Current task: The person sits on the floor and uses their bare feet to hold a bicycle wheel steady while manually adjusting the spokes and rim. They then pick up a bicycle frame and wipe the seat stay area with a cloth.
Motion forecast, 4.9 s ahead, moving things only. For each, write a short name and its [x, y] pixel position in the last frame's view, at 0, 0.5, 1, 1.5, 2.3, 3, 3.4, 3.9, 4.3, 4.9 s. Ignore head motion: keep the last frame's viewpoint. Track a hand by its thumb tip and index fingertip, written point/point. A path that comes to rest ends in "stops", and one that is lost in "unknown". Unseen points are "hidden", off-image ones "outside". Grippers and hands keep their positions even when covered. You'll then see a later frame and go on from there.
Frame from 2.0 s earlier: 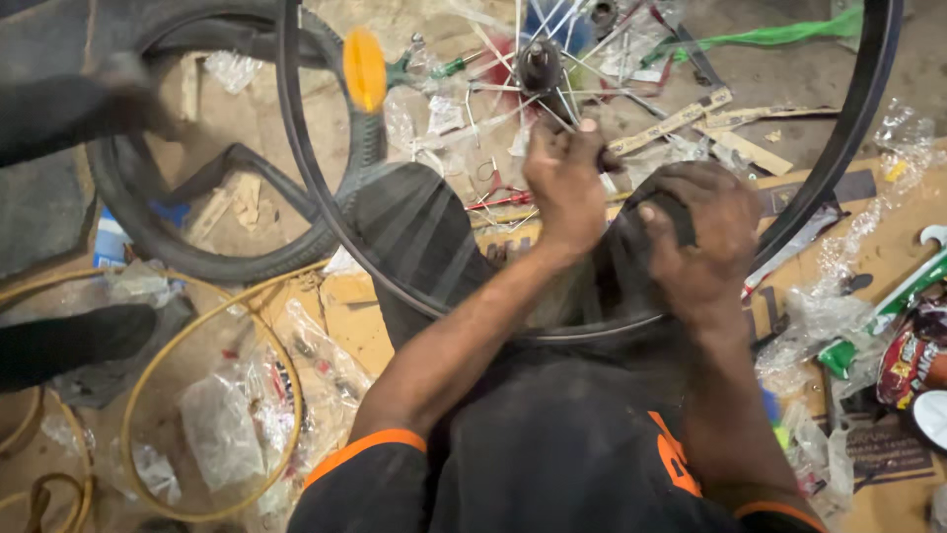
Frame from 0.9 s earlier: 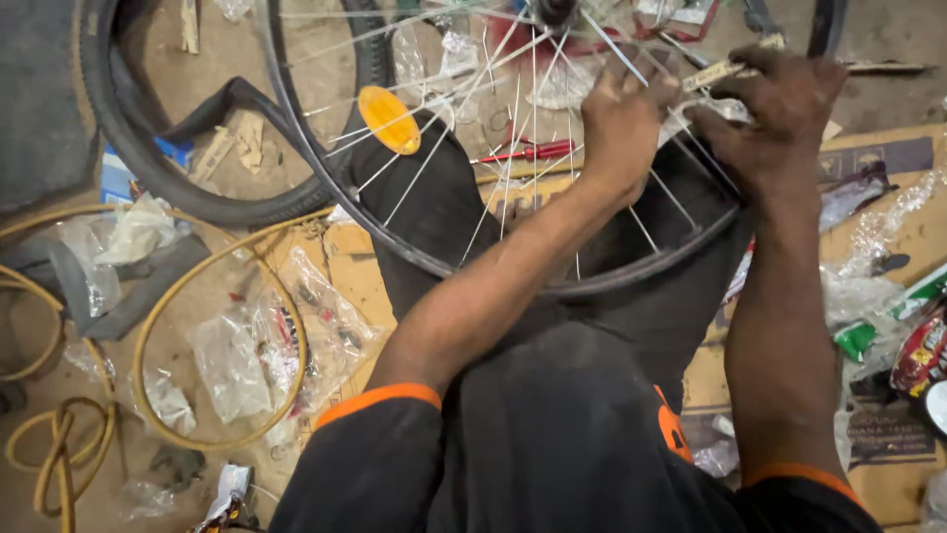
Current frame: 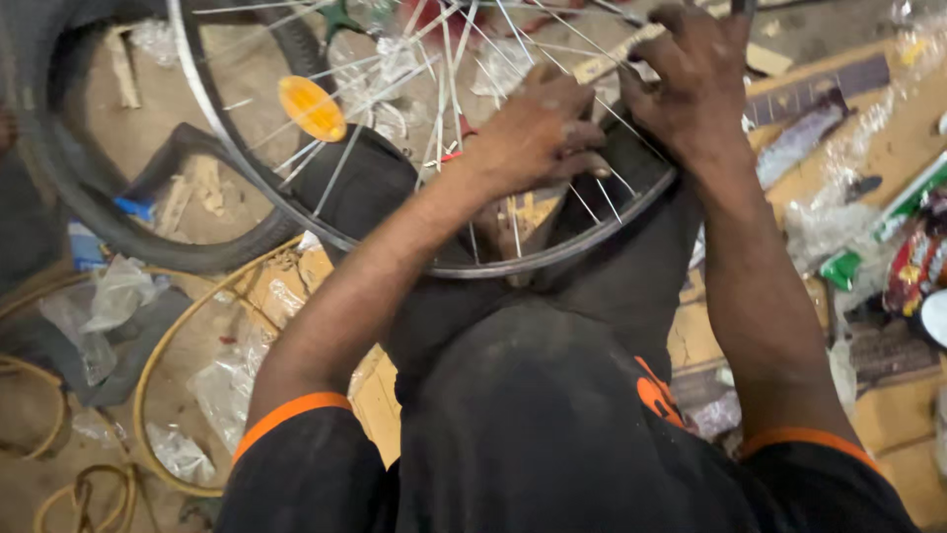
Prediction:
bicycle wheel with orange reflector: [466, 67] [462, 69] [460, 36] [472, 23] [472, 23] [473, 43] [457, 82] [457, 103] [438, 95] [437, 111]
left hand: [603, 173]/[597, 140] [606, 148]/[580, 114] [610, 129]/[584, 111] [597, 113]/[581, 102] [538, 103]/[551, 81] [585, 177]/[596, 149] [572, 159]/[575, 138] [570, 175]/[600, 144] [570, 175]/[593, 150] [582, 171]/[585, 157]
right hand: [633, 72]/[648, 60] [638, 75]/[647, 59] [630, 72]/[639, 68] [614, 130]/[613, 117] [600, 145]/[622, 147] [617, 154]/[619, 133] [603, 157]/[607, 140] [617, 167]/[613, 124] [608, 167]/[611, 99] [610, 168]/[601, 139]

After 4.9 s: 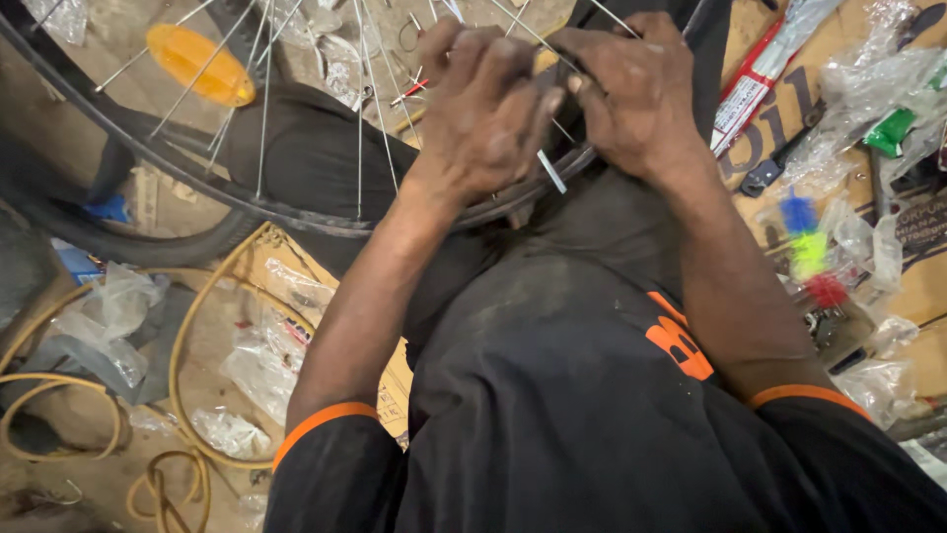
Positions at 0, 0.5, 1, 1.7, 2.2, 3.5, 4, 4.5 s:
bicycle wheel with orange reflector: [355, 67] [375, 46] outside [382, 97] [383, 95] outside outside outside
long red and white plastic spoke packet: [767, 71] [767, 71] [767, 71] [767, 71] hidden [795, 110] [779, 109] [773, 126]
left hand: [548, 97]/[547, 80] [560, 134]/[533, 107] [559, 159]/[535, 150] [527, 150]/[526, 134] [529, 158]/[526, 146] [563, 161]/[546, 154] [558, 164]/[542, 155] [567, 161]/[550, 149]
right hand: [584, 81]/[565, 48] [579, 72]/[575, 46] [571, 56]/[569, 43] [590, 65]/[582, 60] [582, 56]/[582, 51] [766, 148]/[770, 138] [753, 167]/[767, 149] [748, 182]/[750, 169]

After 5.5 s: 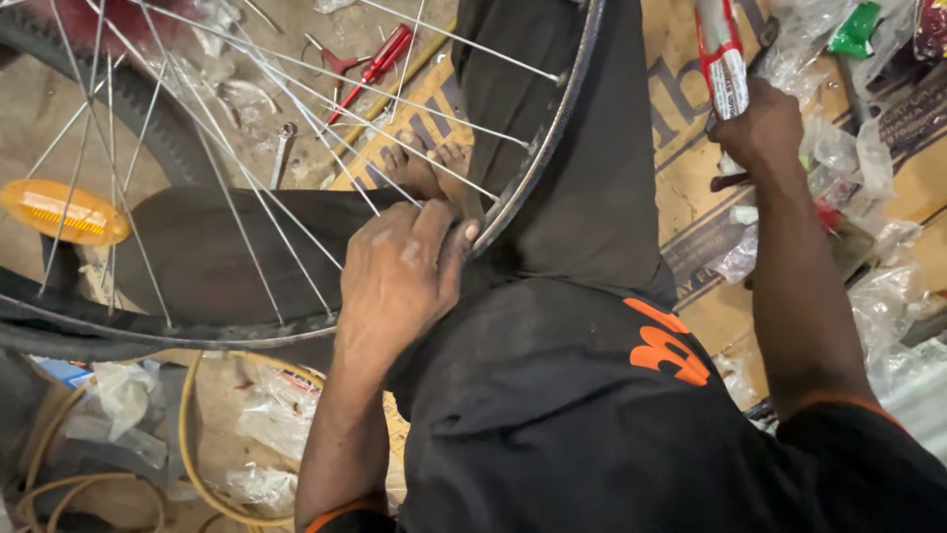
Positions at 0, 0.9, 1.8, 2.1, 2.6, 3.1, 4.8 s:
bicycle wheel with orange reflector: [222, 118] [228, 124] [214, 143] [202, 151] [205, 153] [206, 151] [231, 35]
long red and white plastic spoke packet: [722, 59] [704, 80] [777, 33] [762, 43] outside [747, 56] [734, 56]
left hand: [473, 229]/[448, 225] [471, 230]/[443, 227] [461, 232]/[437, 180] [458, 232]/[432, 189] [462, 233]/[434, 228] [463, 234]/[435, 229] [472, 224]/[457, 222]
right hand: [722, 121]/[742, 99] [696, 150]/[737, 109] [825, 72]/[882, 8] [815, 93]/[885, 45] outside [802, 94]/[845, 71] [717, 11]/outside

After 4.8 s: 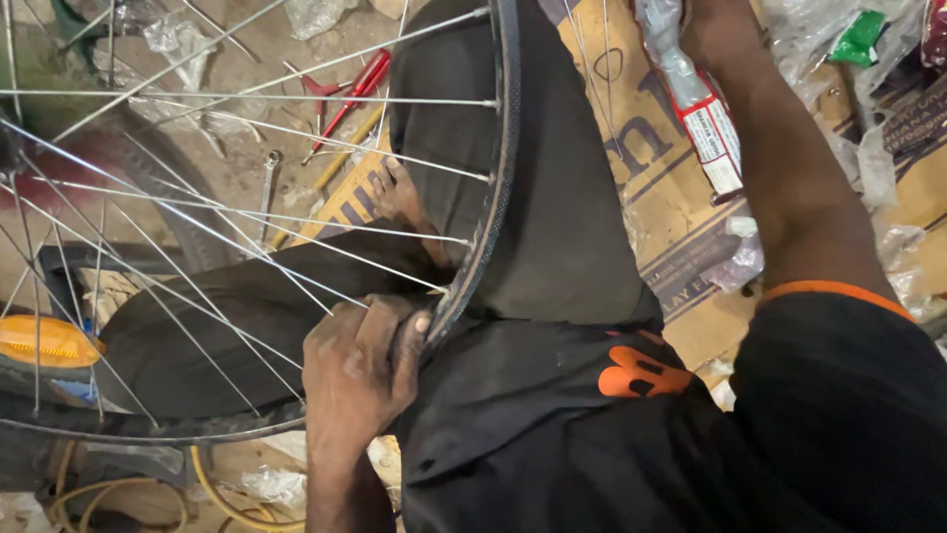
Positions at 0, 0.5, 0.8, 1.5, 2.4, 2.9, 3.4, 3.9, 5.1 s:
bicycle wheel with orange reflector: [163, 185] [169, 185] [165, 196] [174, 200] [202, 265] [238, 231] [198, 233] [213, 235] [245, 269]
long red and white plastic spoke packet: [692, 101] [658, 139] stops
left hand: [422, 318]/[407, 318] [423, 315]/[408, 317] [421, 316]/[405, 319] [425, 320]/[408, 324] [427, 278]/[414, 276] [441, 291]/[432, 279] [511, 204]/[500, 197] [491, 218]/[475, 223] [462, 269]/[468, 256]
right hand: [687, 31]/[679, 3] [681, 42]/[677, 36] [694, 34]/[695, 30] [706, 33]/[713, 30] [644, 195]/[652, 186] [604, 192]/[612, 185] [641, 94]/[636, 83] [556, 222]/[556, 212] [545, 244]/[559, 238]

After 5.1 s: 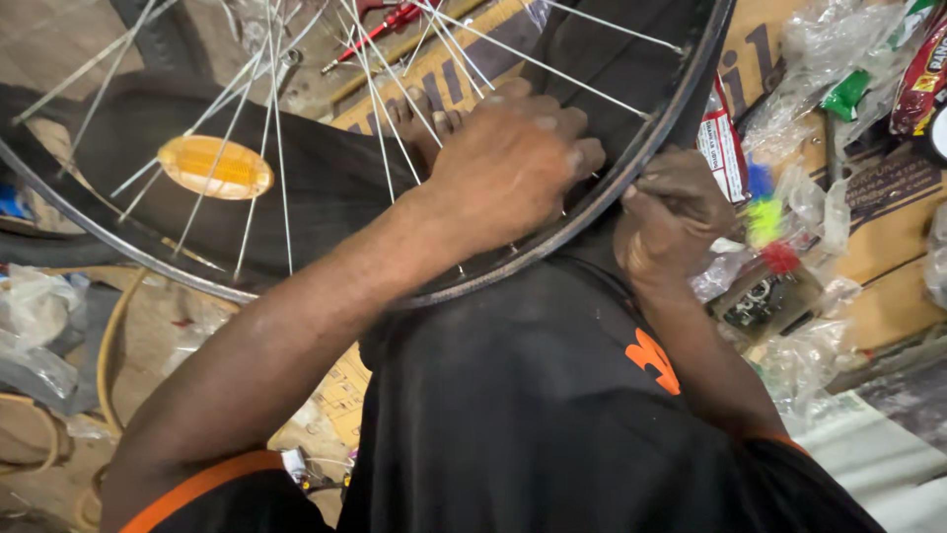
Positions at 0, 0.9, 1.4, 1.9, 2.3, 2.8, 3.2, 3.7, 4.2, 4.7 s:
bicycle wheel with orange reflector: [340, 96] [351, 103] [345, 100] [350, 90] [348, 78] [338, 41] [333, 7] outside [348, 88] [345, 89]
left hand: [569, 177]/[575, 168] [596, 166]/[590, 156] [593, 166]/[590, 156] [592, 170]/[600, 158] [591, 174]/[613, 156] [599, 190]/[603, 153] [609, 162]/[585, 148] [613, 165]/[598, 157] [600, 146]/[593, 143] [603, 150]/[595, 143]
right hand: [628, 192]/[650, 187] [623, 182]/[650, 174] [628, 185]/[654, 176] [628, 182]/[655, 175] [633, 181]/[641, 178] [620, 188]/[631, 186] [622, 177]/[631, 179] [623, 181]/[633, 180] [619, 187]/[628, 177] [620, 175]/[625, 177]

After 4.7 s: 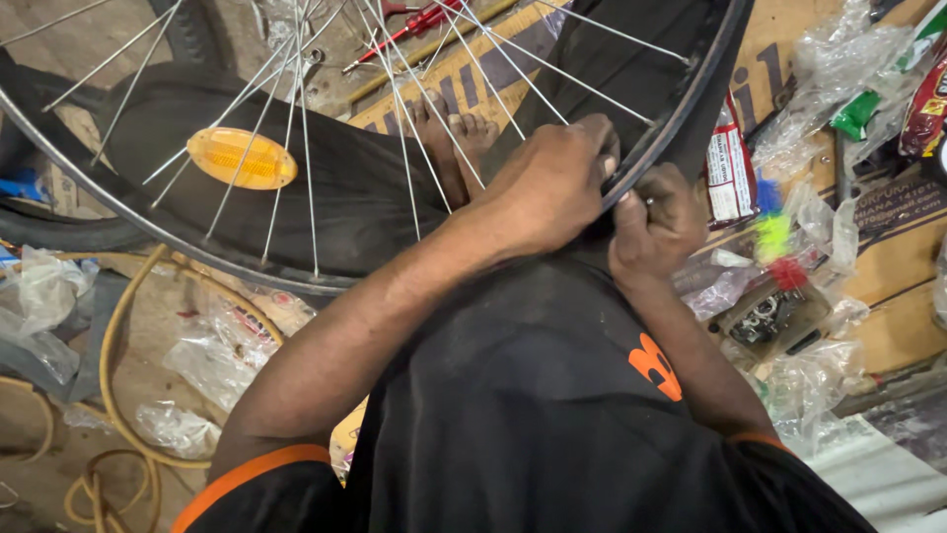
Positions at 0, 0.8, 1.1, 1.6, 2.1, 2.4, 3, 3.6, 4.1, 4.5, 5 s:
bicycle wheel with orange reflector: [355, 89] [346, 98] [347, 87] [343, 77] [345, 55] [359, 53] [364, 64] [371, 70] [375, 73] [376, 78] [347, 81]
right hand: [625, 184]/[629, 185] [623, 184]/[627, 182] [632, 188]/[633, 179] [623, 193]/[631, 183] [625, 191]/[629, 180] [625, 194]/[629, 184] [627, 190]/[638, 164] [628, 189]/[637, 168] [630, 189]/[640, 167] [628, 187]/[637, 165] [621, 189]/[630, 169]

